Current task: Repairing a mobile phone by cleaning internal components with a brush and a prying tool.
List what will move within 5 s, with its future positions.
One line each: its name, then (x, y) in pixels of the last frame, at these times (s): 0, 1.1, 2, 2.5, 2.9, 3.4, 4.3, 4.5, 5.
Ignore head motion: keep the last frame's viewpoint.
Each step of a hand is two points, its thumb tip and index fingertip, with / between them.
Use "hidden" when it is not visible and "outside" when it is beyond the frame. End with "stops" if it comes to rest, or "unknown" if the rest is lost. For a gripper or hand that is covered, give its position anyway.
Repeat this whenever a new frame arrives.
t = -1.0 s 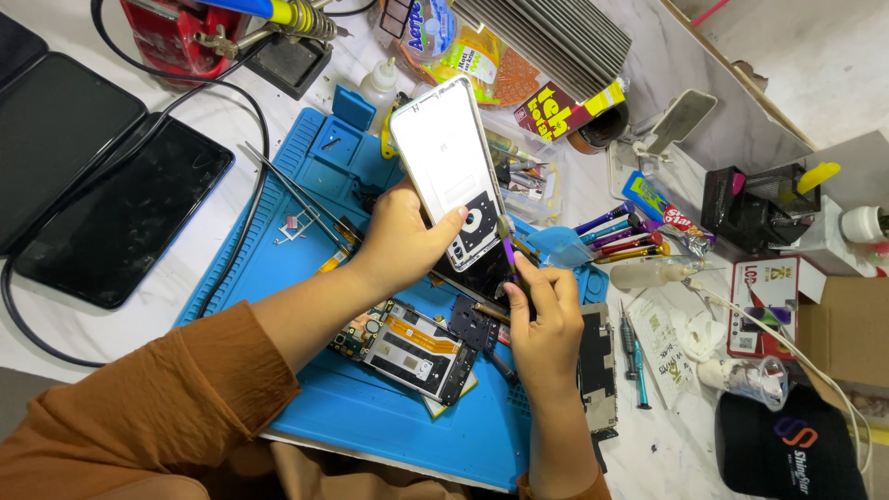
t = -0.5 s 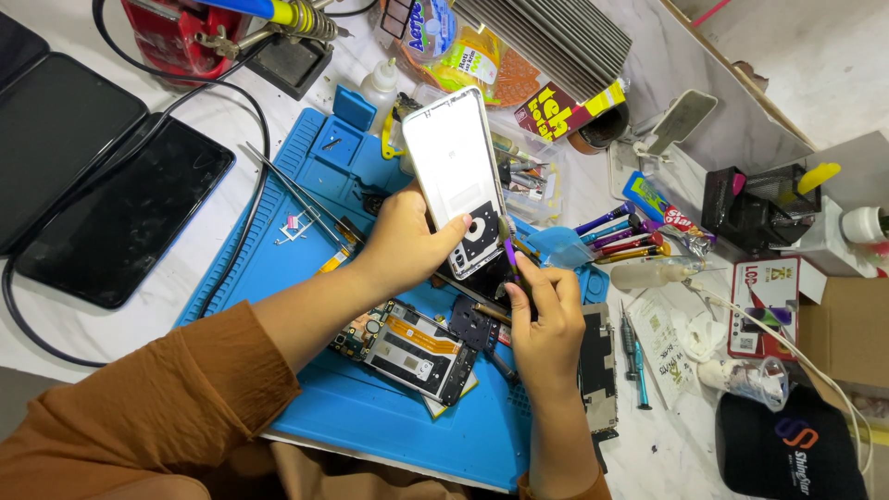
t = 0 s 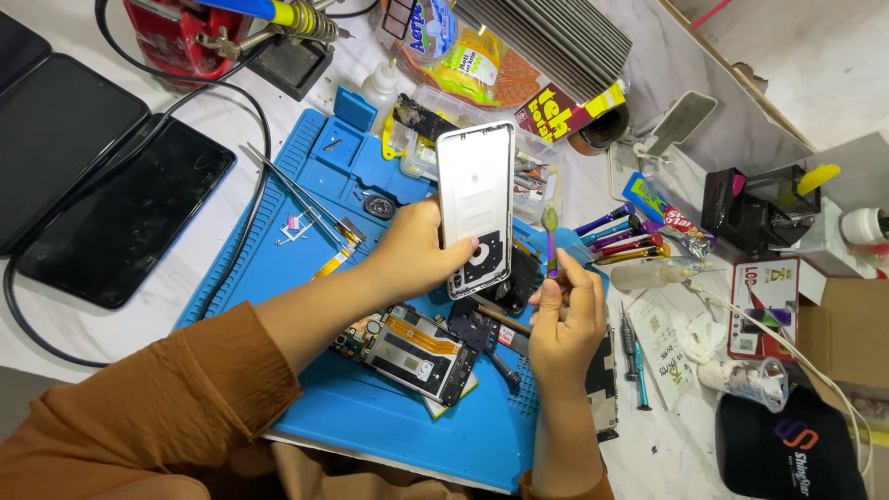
white phone back cover: (476, 206) (492, 209) (456, 171) (490, 225) (505, 243) (480, 252) (453, 290) (454, 293) (450, 263)
purple and green toothbrush: (553, 261) (534, 274) (532, 270) (579, 275) (558, 282) (551, 276) (519, 269) (515, 269) (505, 281)
left hand: (474, 233)/(466, 219) (475, 237)/(474, 236) (471, 212)/(465, 199) (467, 256)/(499, 211) (449, 201)/(520, 224) (410, 172)/(499, 182) (458, 200)/(502, 228) (459, 208)/(503, 249) (420, 171)/(482, 181)
right hand: (559, 278)/(560, 252) (545, 278)/(540, 250) (543, 277)/(535, 252) (542, 285)/(564, 261) (535, 297)/(534, 285) (531, 294)/(527, 284) (521, 295)/(522, 259) (517, 290)/(516, 258) (516, 307)/(508, 277)

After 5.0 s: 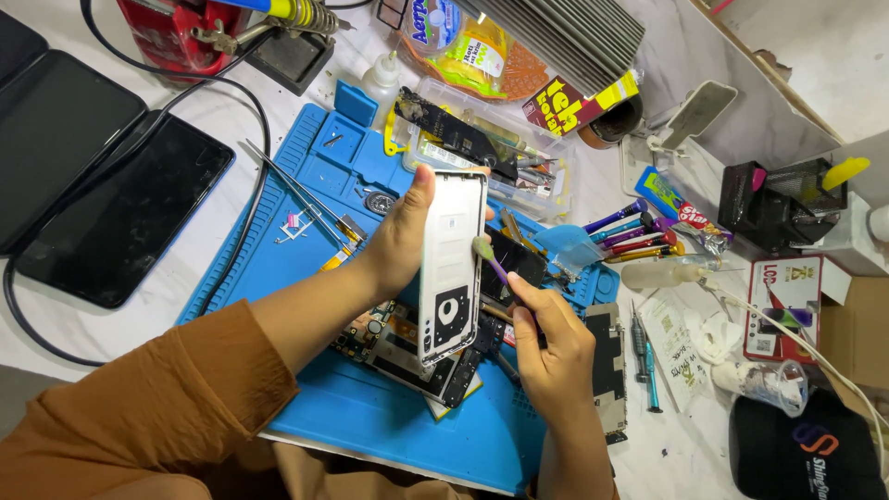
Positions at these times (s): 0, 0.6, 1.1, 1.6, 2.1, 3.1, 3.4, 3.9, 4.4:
white phone back cover: (451, 264) (443, 301) (436, 323) (440, 303) (482, 281) (464, 215) (453, 211) stops
purple and green toothbrush: (508, 283) (528, 272) (522, 279) (537, 273) (570, 272) (543, 321) (531, 321) (529, 307) (533, 308)
left hand: (419, 170)/(485, 178) (453, 180)/(511, 249) (490, 201)/(515, 284) (466, 177)/(493, 259) (464, 189)/(515, 192) (510, 276)/(486, 186) (504, 266)/(480, 185) (508, 275)/(479, 176) (509, 278)/(484, 180)
right hand: (520, 310)/(512, 279) (533, 284)/(524, 262) (531, 290)/(519, 270) (546, 284)/(535, 264) (570, 293)/(578, 261) (538, 335)/(550, 316) (525, 333)/(536, 314) (524, 326)/(533, 303) (527, 331)/(540, 308)

